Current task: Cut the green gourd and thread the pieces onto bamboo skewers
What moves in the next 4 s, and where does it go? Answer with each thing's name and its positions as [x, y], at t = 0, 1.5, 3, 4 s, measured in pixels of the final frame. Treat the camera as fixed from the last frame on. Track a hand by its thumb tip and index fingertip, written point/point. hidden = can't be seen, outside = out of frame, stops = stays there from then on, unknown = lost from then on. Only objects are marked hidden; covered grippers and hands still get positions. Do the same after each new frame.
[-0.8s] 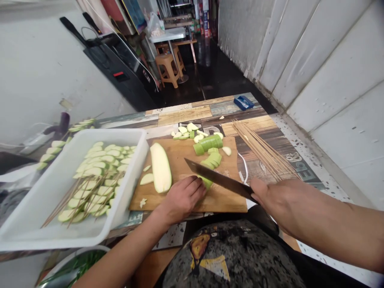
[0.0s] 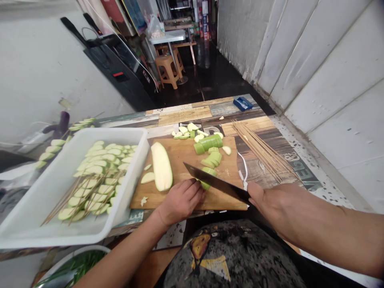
left hand: [202, 194]/[205, 189] [190, 200]/[204, 190] [196, 201]/[205, 192] [195, 204]/[203, 195]
right hand: [263, 204]/[254, 199] [269, 201]/[254, 194] [263, 203]/[253, 202] [262, 208]/[259, 215]

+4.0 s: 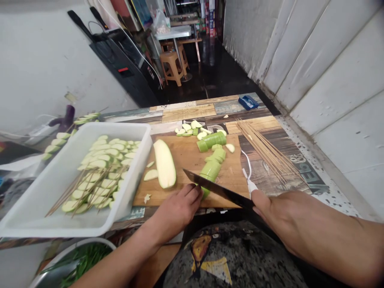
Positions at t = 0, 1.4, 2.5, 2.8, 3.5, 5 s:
cleaver with dark blade: [220, 190] [218, 199] [238, 150] [243, 144] [256, 134] [257, 139]
green gourd half, partly sliced: [209, 174] [207, 180] [214, 171] [213, 162] [230, 154] [207, 148]
long green gourd half: [164, 164] [164, 164] [164, 164] [164, 164] [164, 164] [155, 169]
left hand: [197, 203]/[205, 194] [195, 208]/[200, 201] [211, 196]/[217, 182] [194, 176]/[214, 167] [218, 164]/[223, 151] [154, 178]/[147, 161]
right hand: [267, 211]/[263, 217] [274, 228]/[257, 223] [275, 172]/[282, 177] [278, 166]/[285, 171] [287, 157]/[294, 163] [282, 162]/[292, 169]

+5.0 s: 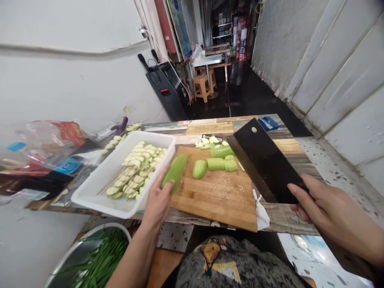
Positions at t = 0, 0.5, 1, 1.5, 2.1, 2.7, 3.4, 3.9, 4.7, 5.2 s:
cleaver with dark blade: [265, 162] [249, 165] [254, 169] [253, 184] [243, 190] [239, 190] [237, 189] [235, 189] [233, 190] [229, 188]
long green gourd half: [174, 174] [178, 205] [202, 195] [206, 192] [194, 212] stops
left hand: [172, 181]/[169, 166] [161, 215]/[165, 197] [185, 196]/[182, 188] [220, 197]/[222, 184] [218, 195]/[222, 192] [216, 195]/[224, 189] [217, 195]/[222, 188] [217, 195]/[223, 189] [217, 194]/[221, 190] [215, 195]/[216, 194]
right hand: [288, 189]/[301, 198] [272, 186]/[281, 195] [279, 193]/[284, 198] [280, 206]/[281, 206] [271, 213]/[272, 214] [267, 214]/[265, 214] [264, 213]/[262, 210] unknown

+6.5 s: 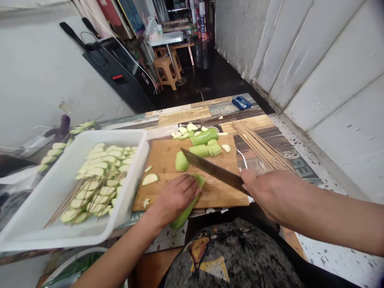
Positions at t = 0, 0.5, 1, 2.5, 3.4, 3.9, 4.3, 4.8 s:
cleaver with dark blade: [215, 170] [212, 179] [209, 181] [217, 172] [214, 175] [213, 175] [212, 180] [208, 180]
long green gourd half: [188, 208] [187, 208] [188, 209] [204, 181] [204, 180] [201, 180] [199, 183] [198, 185]
left hand: [198, 191]/[200, 185] [197, 192]/[200, 185] [196, 194]/[200, 187] [204, 191]/[208, 180] [203, 192]/[207, 181] [201, 192]/[205, 185] [201, 193]/[204, 185] [198, 197]/[200, 190]
right hand: [251, 189]/[249, 187] [260, 199]/[243, 192] [261, 203]/[244, 195] [254, 184]/[251, 184] [252, 190]/[247, 186] [252, 192]/[246, 186] [255, 195]/[243, 191] [264, 200]/[245, 191]

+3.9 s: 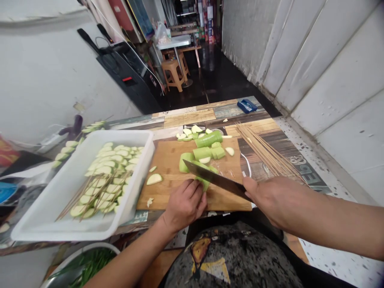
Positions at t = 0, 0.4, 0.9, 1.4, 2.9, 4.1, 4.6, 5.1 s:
cleaver with dark blade: [216, 178] [215, 183] [211, 183] [212, 184] [208, 190] hidden [211, 188] [209, 190]
long green gourd half: [204, 183] [202, 186] [201, 188] [199, 190] [195, 194] [199, 188] [199, 179] [200, 179]
left hand: [203, 195]/[208, 188] [204, 196]/[207, 188] [200, 200]/[202, 193] [195, 203]/[200, 195] [181, 220]/[197, 207] [188, 206]/[201, 195] [190, 206]/[201, 196] [190, 208]/[198, 197]
right hand: [255, 197]/[249, 191] [258, 201]/[246, 196] [267, 207]/[247, 196] [264, 207]/[247, 199] [246, 208]/[244, 206] unknown

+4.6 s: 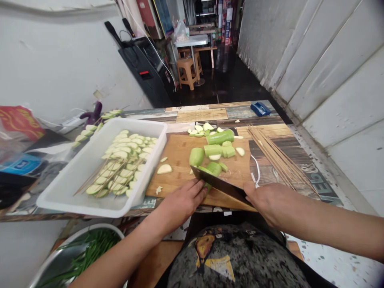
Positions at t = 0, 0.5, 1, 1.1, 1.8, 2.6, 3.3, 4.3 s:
cleaver with dark blade: [221, 185] [218, 186] [219, 187] [219, 187] [218, 189] [215, 193] [217, 196] [217, 200]
left hand: [198, 199]/[209, 191] [198, 201]/[205, 192] [199, 202]/[206, 193] [198, 202]/[205, 193] [198, 203]/[204, 196] [196, 205]/[202, 198] [195, 207]/[201, 200] [194, 208]/[199, 202]
right hand: [262, 204]/[252, 201] [272, 213]/[255, 202] [267, 212]/[255, 207] [269, 213]/[257, 208] [267, 216]/[255, 213] [261, 220]/[256, 220] [268, 222]/[256, 221] [264, 226]/[255, 226]

